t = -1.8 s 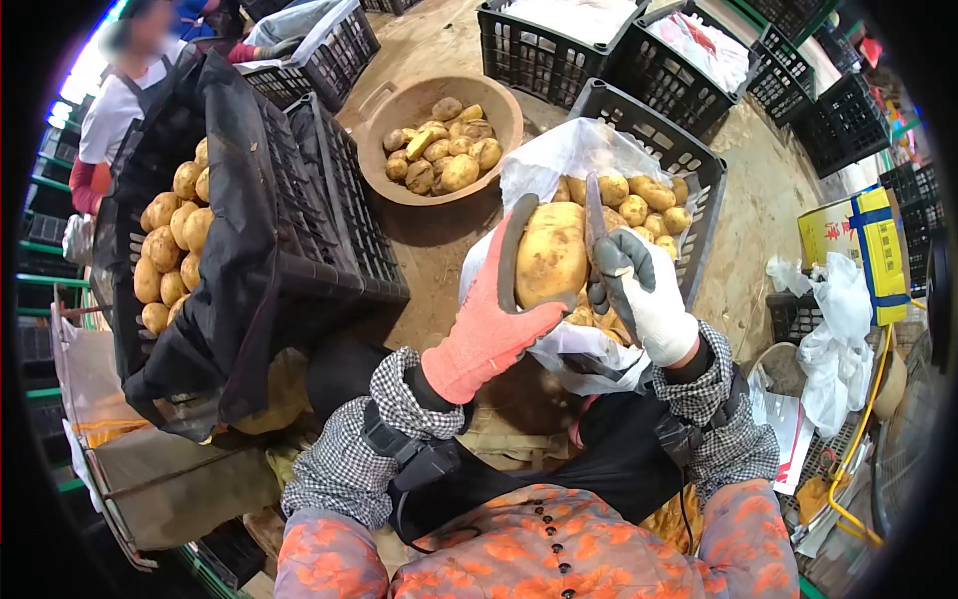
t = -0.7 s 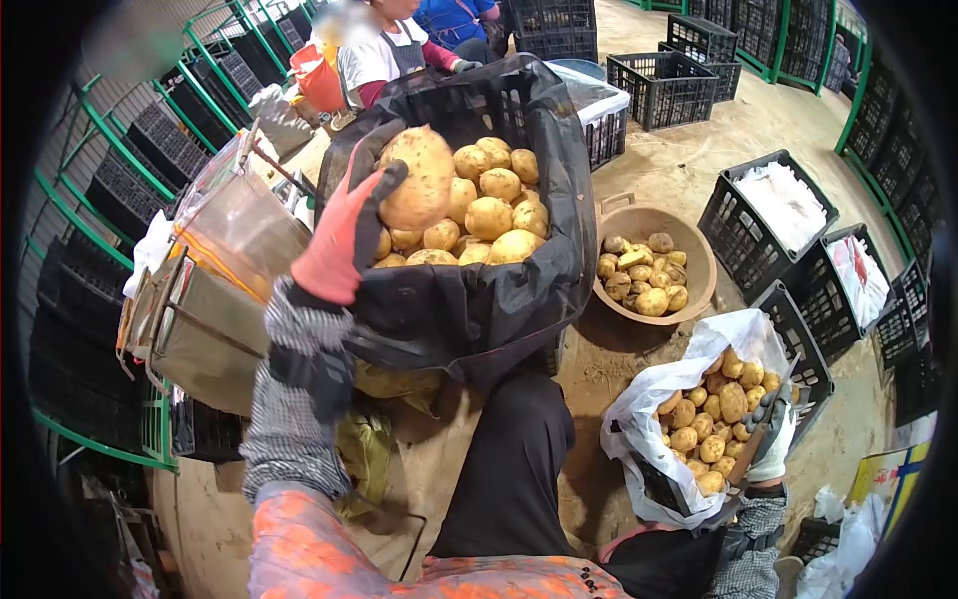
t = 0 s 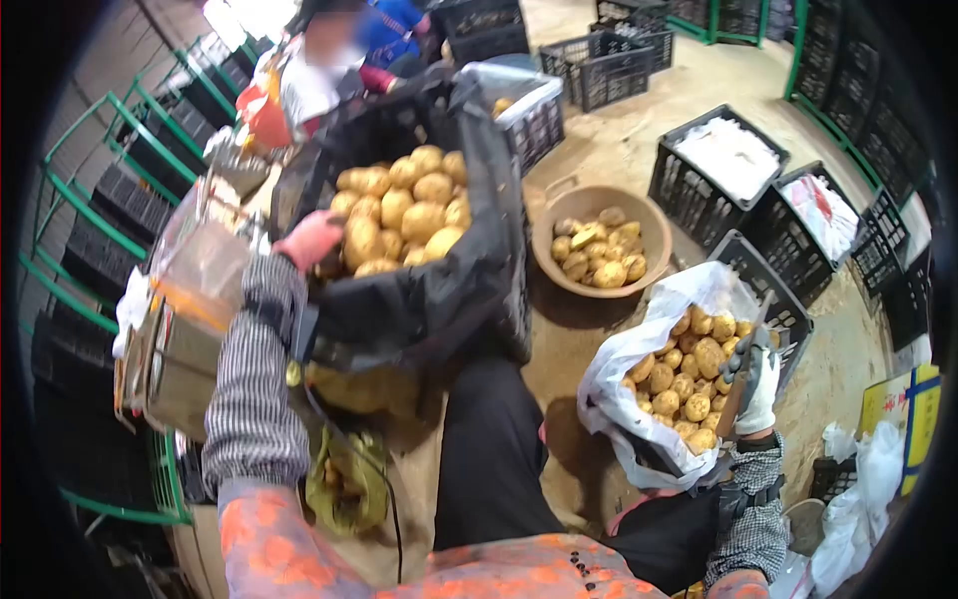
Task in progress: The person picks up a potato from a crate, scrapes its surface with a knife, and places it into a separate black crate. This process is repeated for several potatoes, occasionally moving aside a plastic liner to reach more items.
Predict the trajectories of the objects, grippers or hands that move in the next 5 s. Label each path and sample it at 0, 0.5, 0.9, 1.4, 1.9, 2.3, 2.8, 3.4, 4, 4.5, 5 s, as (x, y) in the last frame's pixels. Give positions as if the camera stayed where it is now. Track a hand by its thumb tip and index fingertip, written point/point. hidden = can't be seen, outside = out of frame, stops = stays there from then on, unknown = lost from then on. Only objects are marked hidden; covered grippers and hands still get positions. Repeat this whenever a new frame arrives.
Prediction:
knife with wooden handle: (744, 368) (763, 358) (831, 374) (825, 366) (779, 361) (721, 361) (726, 377) (758, 357) (829, 362) (820, 363) (790, 362)
large oblong potato: (362, 240) (369, 216) (368, 223) (366, 232) (365, 241) stops
round yellow potato: hidden hidden hidden (689, 390) (721, 360) (692, 341) (666, 330) hidden hidden hidden hidden
round spotted potato: hidden hidden hidden hidden hidden hidden hidden hidden (696, 426) (720, 401) (664, 412)
left hand: (329, 239)/(340, 231) (371, 243)/(386, 212) (683, 392)/(714, 366) (692, 418)/(709, 395) (711, 384)/(726, 325) (691, 362)/(692, 322) (673, 352)/(665, 291) (373, 246)/(393, 231) (699, 450)/(698, 422) (709, 381)/(733, 368) (641, 366)/(686, 371)
right hand: (762, 333)/(749, 344) (781, 336)/(767, 334) (864, 356)/(846, 343) (857, 342)/(838, 337) (796, 336)/(772, 347) (725, 348)/(707, 361) (738, 340)/(723, 353) (772, 331)/(759, 324) (860, 341)/(843, 330) (852, 337)/(833, 325) (820, 327)/(795, 330)

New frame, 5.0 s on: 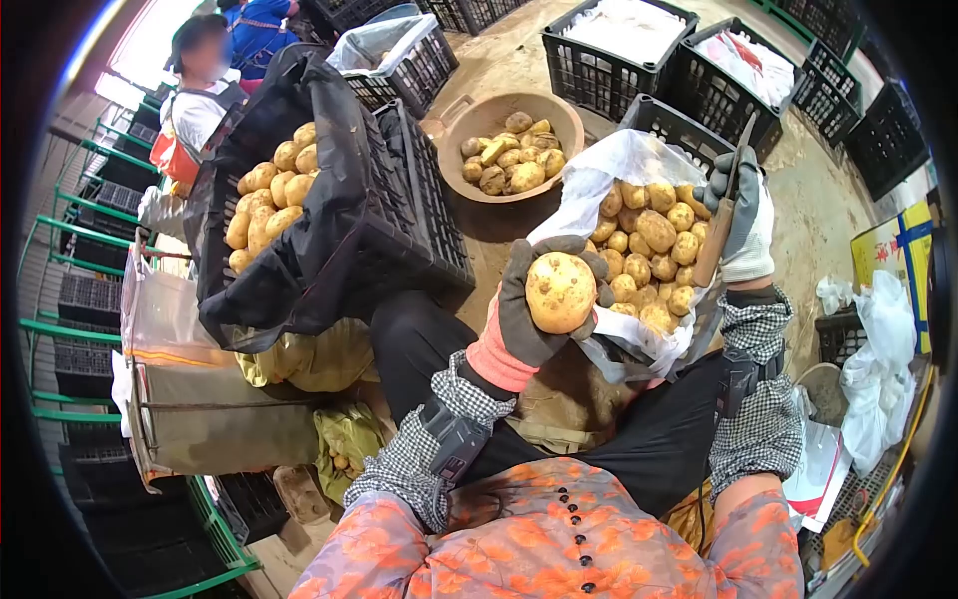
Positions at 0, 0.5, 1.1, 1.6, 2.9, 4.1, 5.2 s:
knife with wooden handle: (726, 205) (730, 208) (751, 201) (780, 199) (624, 221) (621, 221) (603, 248)
round spotted potato: (560, 292) (211, 217) hidden hidden hidden hidden hidden
round blemished potato: hidden hidden hidden (656, 312) (584, 212) (585, 210) (589, 220)
left hand: (511, 248)/(571, 240) (216, 211)/(207, 189) (305, 176)/(307, 143) (676, 322)/(670, 289) (591, 234)/(586, 185) (592, 244)/(581, 176) (590, 257)/(583, 186)
right hand: (749, 155)/(720, 167) (752, 156)/(728, 164) (779, 158)/(749, 154) (815, 163)/(787, 157) (618, 214)/(617, 223) (618, 212)/(615, 227) (606, 253)/(607, 234)

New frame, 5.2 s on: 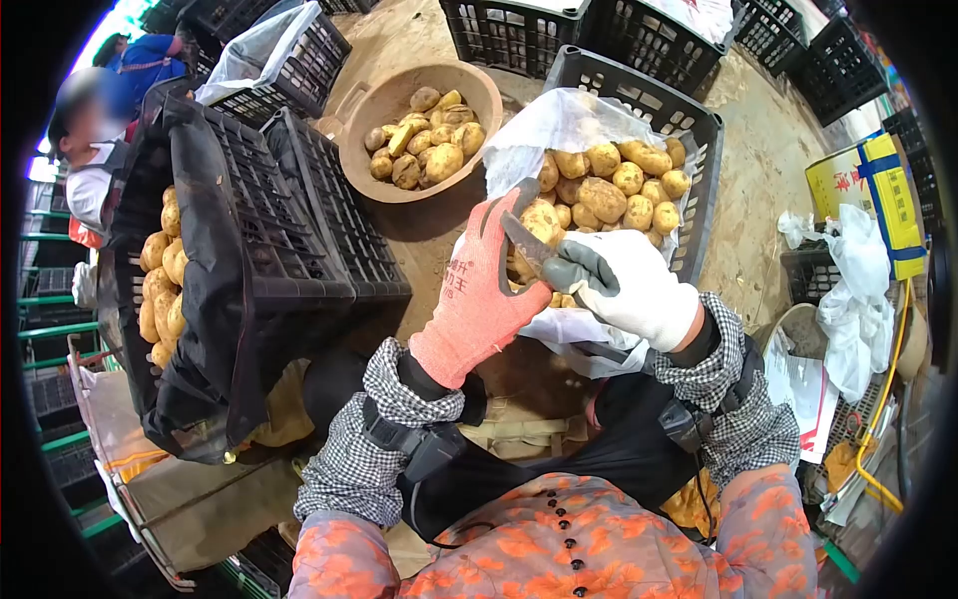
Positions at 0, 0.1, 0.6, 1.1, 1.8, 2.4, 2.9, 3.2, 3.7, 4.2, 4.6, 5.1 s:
knife with wooden handle: (560, 270) (572, 251) (592, 236) (579, 242) (580, 260) (584, 234) (647, 249) (657, 231) (661, 206) (730, 208) (749, 211) (782, 195)
round blemished potato: (536, 235) (531, 235) (537, 229) (529, 227) (539, 260) (542, 252) (521, 261) (202, 341) (149, 354) hidden hidden hidden
left hand: (544, 284)/(521, 190) (548, 279)/(518, 188) (551, 285)/(529, 181) (547, 279)/(512, 175) (542, 302)/(535, 207) (536, 295)/(531, 196) (538, 325)/(512, 211) (239, 371)/(177, 302) (155, 360)/(146, 336) (147, 357)/(155, 350) (135, 296)/(98, 273) (619, 293)/(623, 273)
right hand: (564, 276)/(562, 249) (569, 264)/(563, 257) (585, 213)/(579, 238) (571, 235)/(572, 263) (581, 266)/(585, 252) (575, 232)/(573, 248) (644, 188)/(623, 190) (661, 162)/(643, 189) (672, 170)/(645, 161) (749, 152)/(709, 164) (790, 142)/(745, 156) (830, 150)/(790, 140)

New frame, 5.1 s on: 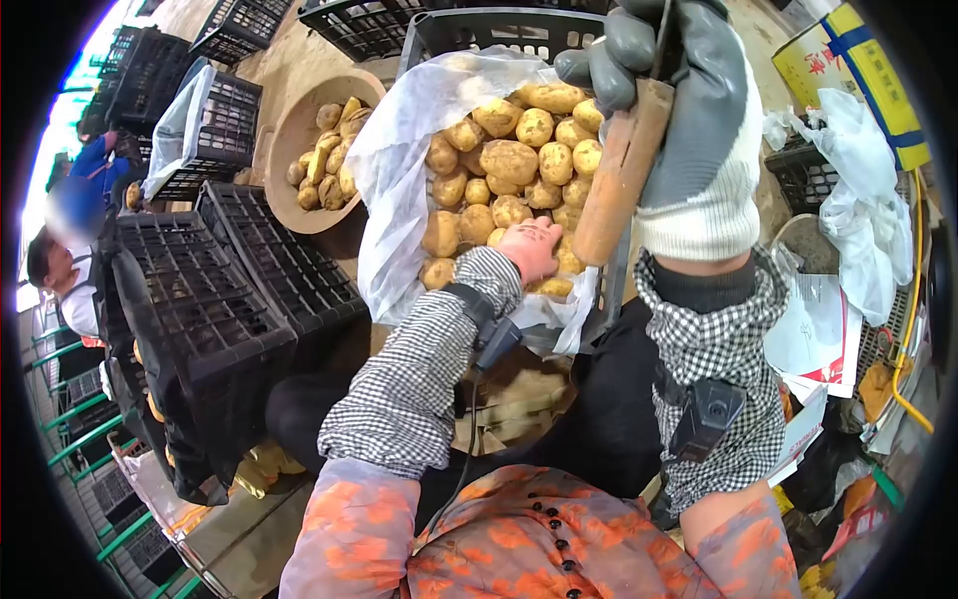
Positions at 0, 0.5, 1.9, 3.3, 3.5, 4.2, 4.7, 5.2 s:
knife with wooden handle: (653, 97) (693, 97) (397, 273) (376, 306) (364, 272) (377, 268) (398, 273) (375, 264)
long dirt-stained potato: (509, 162) (507, 162) (336, 274) (348, 267) (346, 266) (335, 272) (349, 260) (342, 276)
left hand: (554, 261)/(556, 235) (521, 187)/(505, 142) (279, 266)/(322, 218) (308, 263)/(336, 229) (305, 267)/(334, 225) (316, 278)/(310, 220) (307, 261)/(340, 220) (301, 291)/(338, 230)
right hand: outside (743, 15)/(678, 3) (395, 274)/(402, 274) (372, 311)/(377, 289) (339, 270)/(374, 284) (355, 268)/(386, 278) (398, 290)/(393, 254) (352, 240)/(376, 261)

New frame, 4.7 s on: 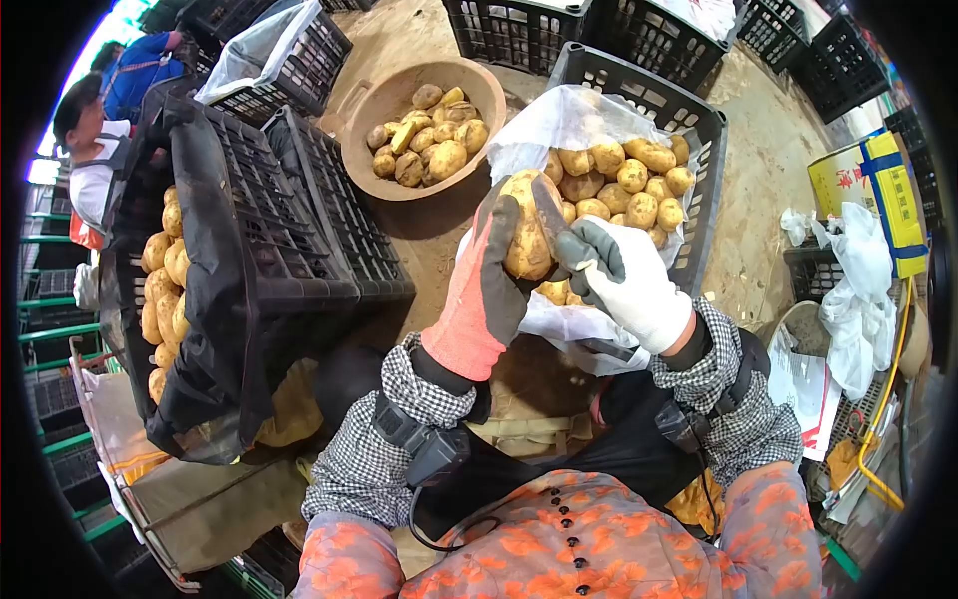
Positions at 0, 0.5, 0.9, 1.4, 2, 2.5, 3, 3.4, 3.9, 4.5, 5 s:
knife with wooden handle: (572, 252) (601, 232) (614, 259) (677, 269) (678, 256) (775, 262) (817, 215) (775, 213) (607, 240) (598, 228) (591, 266)
long dirt-stained potato: (528, 225) (541, 234) (549, 240) (480, 252) (87, 279) (147, 220) hidden hidden hidden hidden hidden
oval yellow potato: hidden hidden hidden hidden hidden hidden (635, 221) (644, 199) (551, 232) (550, 234) (549, 258)
left hand: (494, 209)/(528, 187) (511, 231)/(538, 194) (560, 294)/(529, 198) (493, 283)/(483, 190) (101, 294)/(73, 251) (148, 210)/(145, 167) (654, 240)/(643, 194) (644, 217)/(629, 160) (573, 269)/(549, 179) (576, 268)/(551, 191) (564, 291)/(560, 220)
right hand: (572, 265)/(566, 235) (600, 205)/(590, 231) (604, 228)/(589, 226) (705, 164)/(677, 183) (711, 146)/(677, 170) (822, 186)/(786, 188) (853, 186)/(834, 173) (794, 156)/(765, 157) (607, 238)/(605, 235) (596, 226)/(575, 227) (587, 272)/(582, 241)

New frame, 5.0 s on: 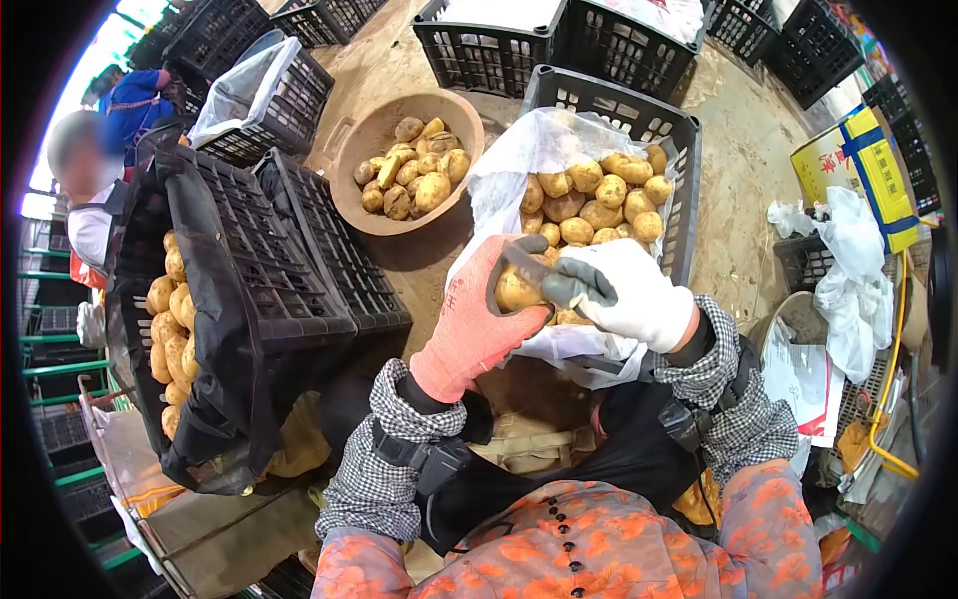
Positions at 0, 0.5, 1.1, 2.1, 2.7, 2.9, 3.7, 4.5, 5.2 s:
knife with wooden handle: (566, 289) (573, 267) (589, 256) (575, 252) (554, 289) (558, 274) (615, 244) (780, 197) (762, 184)
oval yellow potato: (524, 286) (519, 271) (535, 265) (530, 266) (519, 268) (513, 263) (126, 310) hidden hidden
left hand: (541, 315)/(532, 248) (541, 300)/(524, 232) (547, 307)/(507, 200) (523, 312)/(511, 218) (536, 307)/(483, 209) (536, 307)/(479, 214) (123, 314)/(116, 280) (489, 183)/(495, 120) (610, 218)/(640, 218)
right hand: (562, 295)/(555, 266) (571, 278)/(557, 257) (581, 240)/(570, 259) (572, 241)/(563, 261) (554, 290)/(558, 275) (553, 278)/(563, 276) (614, 180)/(602, 210) (816, 163)/(795, 153) (799, 152)/(772, 138)

